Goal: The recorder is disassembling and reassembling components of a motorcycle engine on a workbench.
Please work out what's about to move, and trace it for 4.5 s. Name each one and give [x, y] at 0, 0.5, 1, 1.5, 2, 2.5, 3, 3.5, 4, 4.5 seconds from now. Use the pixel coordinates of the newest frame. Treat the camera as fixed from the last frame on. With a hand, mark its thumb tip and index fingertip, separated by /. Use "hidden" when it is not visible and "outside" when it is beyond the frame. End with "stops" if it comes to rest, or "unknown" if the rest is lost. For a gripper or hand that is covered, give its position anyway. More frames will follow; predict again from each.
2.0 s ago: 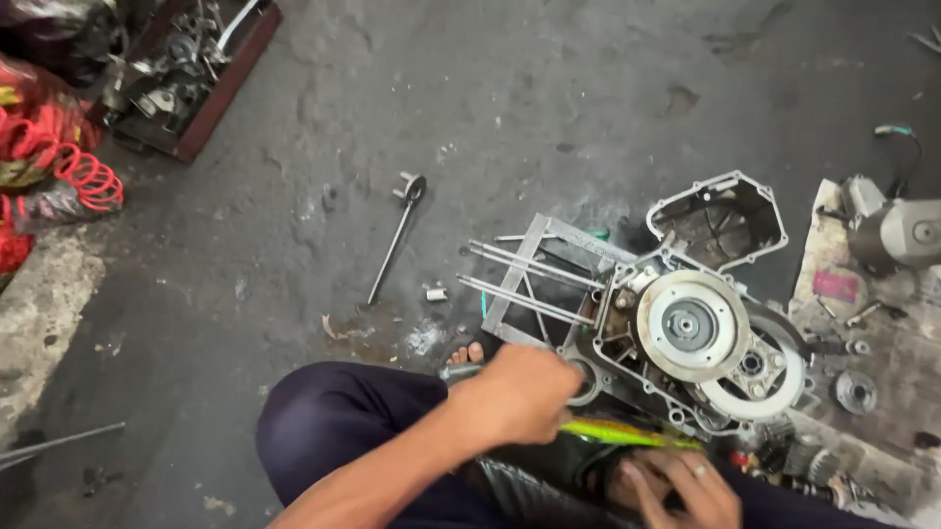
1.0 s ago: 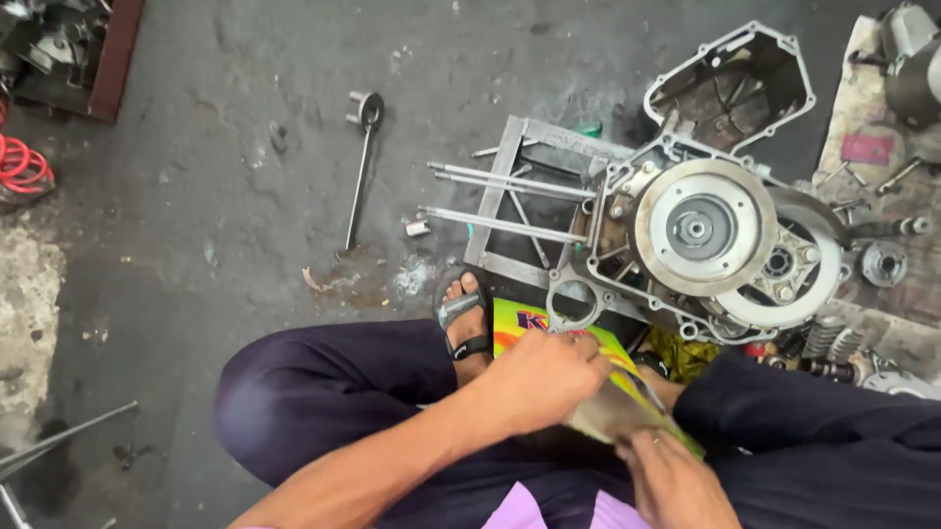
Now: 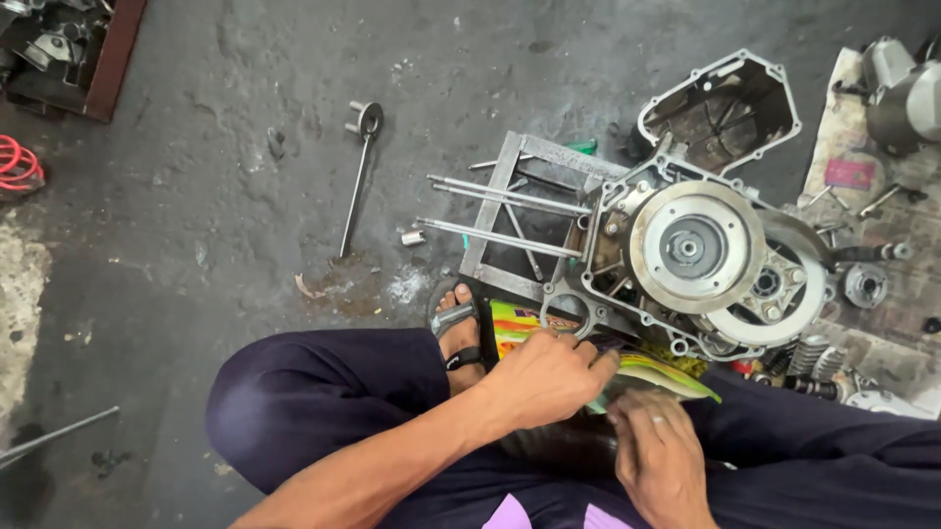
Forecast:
yellow-green plastic packet: [617, 364] [593, 378] [591, 376] [586, 375] [581, 375] [576, 374] [566, 377] [568, 382] [576, 381] [608, 388]
left hand: [587, 379]/[604, 351] [561, 373]/[571, 355] [562, 371]/[558, 364] [561, 370]/[556, 368] [565, 374]/[560, 371] [557, 374]/[551, 367] [559, 379]/[550, 365] [560, 384]/[552, 368] [563, 387]/[552, 372] [575, 377]/[566, 365]
right hand: [624, 417]/[623, 404] [595, 443]/[598, 433] [586, 438]/[590, 419] [576, 454]/[575, 418] [556, 417]/[557, 414] [551, 409]/[559, 386] [553, 404]/[557, 388] [544, 409]/[548, 396] [547, 405]/[550, 390] [604, 438]/[597, 410]

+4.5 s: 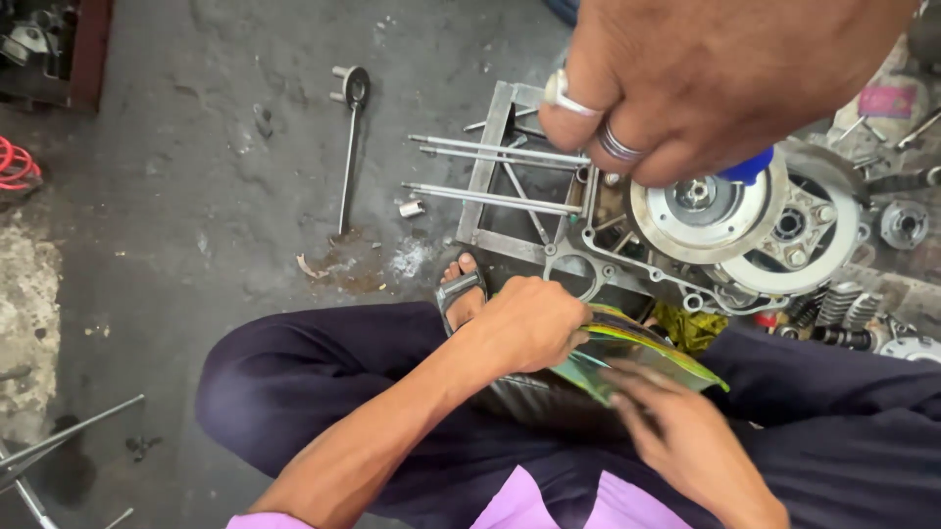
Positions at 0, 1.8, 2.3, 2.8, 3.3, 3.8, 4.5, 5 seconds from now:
yellow-green plastic packet: [617, 353] hidden hidden [592, 350] stops
round metal cover plate: [904, 223] [932, 218] outside outside [655, 385] stops
teal ring gasket: hidden hidden hidden [653, 398] [655, 384] stops
right hand: [619, 406]/[610, 376] [915, 234]/[912, 252] outside outside [721, 398]/[701, 338] [717, 377]/[695, 336] [721, 382]/[692, 346] [724, 378]/[694, 345]

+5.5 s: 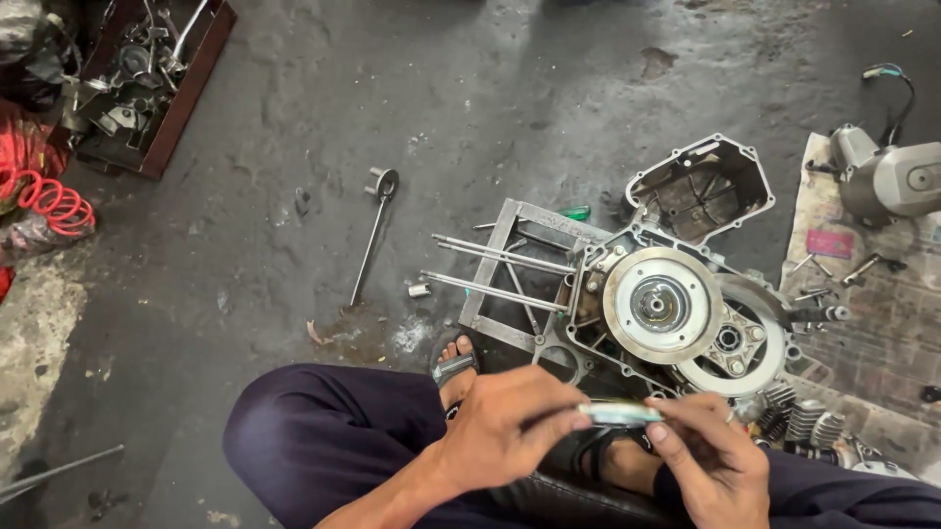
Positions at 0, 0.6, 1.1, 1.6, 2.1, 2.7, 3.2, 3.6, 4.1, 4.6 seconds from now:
round metal cover plate: [620, 416] [639, 432] [665, 357] [651, 295] [647, 285] [650, 281] [649, 283] [651, 282] [641, 282] [637, 286]
left hand: [580, 420]/[579, 401] [593, 476]/[615, 462] [627, 345]/[627, 333] [620, 276]/[612, 270] [618, 266]/[611, 263] [619, 265]/[610, 262] [618, 266]/[610, 263] [623, 264]/[610, 259] [619, 262]/[606, 259] [611, 264]/[604, 262]
right hand: [659, 436]/[658, 405] [682, 438]/[682, 383] [713, 377]/[712, 333] [692, 303]/[691, 284] [686, 295]/[690, 275] [693, 317]/[693, 261] [687, 326]/[685, 251] [687, 327]/[686, 253] [672, 331]/[672, 260] [671, 339]/[669, 266]

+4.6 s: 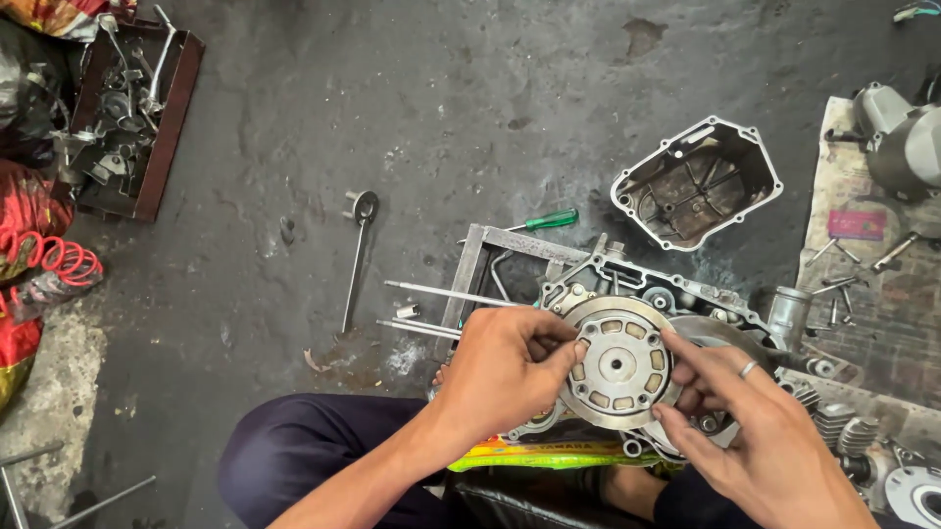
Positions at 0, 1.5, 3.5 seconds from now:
green-handled screwdriver: [529, 225] [529, 225] [552, 238]
left hand: [579, 348]/[574, 338] [584, 347]/[570, 341] [539, 239]/[543, 218]
right hand: [660, 421]/[659, 333] [657, 418]/[660, 336] outside

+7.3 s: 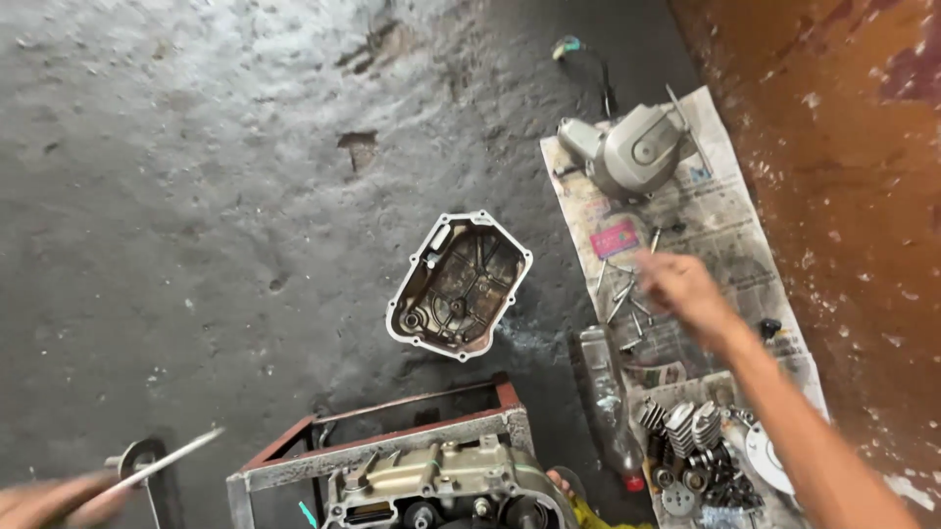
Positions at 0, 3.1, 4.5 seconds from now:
green-handled screwdriver: [125, 482] outside outside
left hand: [150, 500]/[159, 442] outside outside
right hand: [648, 266]/[643, 290] outside outside

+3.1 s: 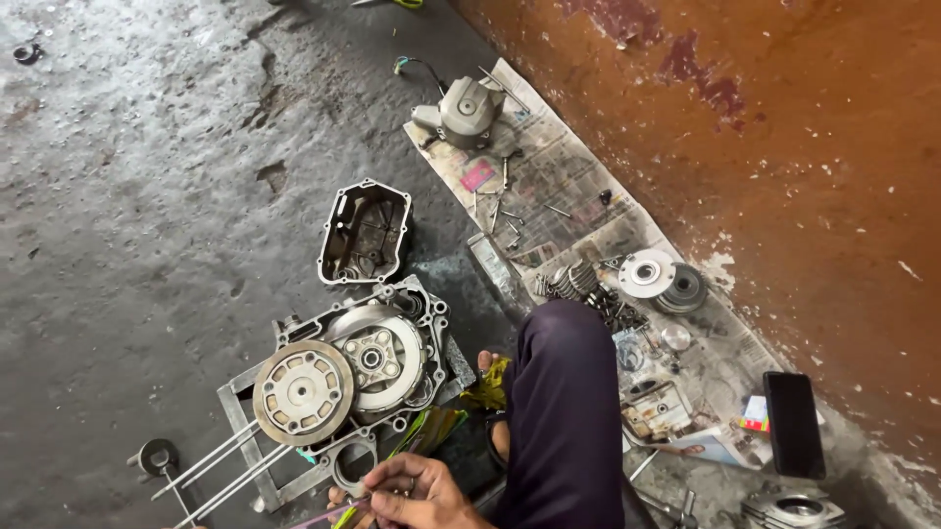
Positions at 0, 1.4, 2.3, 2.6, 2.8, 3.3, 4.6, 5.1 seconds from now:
green-handled screwdriver: [316, 519] outside [150, 483] [200, 467] [190, 423] [133, 401] [192, 397] [189, 398]
left hand: outside outside/[130, 507] outside/[198, 453] [192, 464]/[253, 438] [184, 414]/[236, 392] [82, 424]/[204, 360] [151, 421]/[259, 375] [142, 423]/[255, 355]
right hand: [378, 497]/[371, 486] [399, 436]/[388, 419] [417, 432]/[412, 421] [443, 436]/[436, 421] [414, 412]/[396, 391] [404, 403]/[402, 383] [394, 399]/[389, 392] [388, 405]/[375, 382]

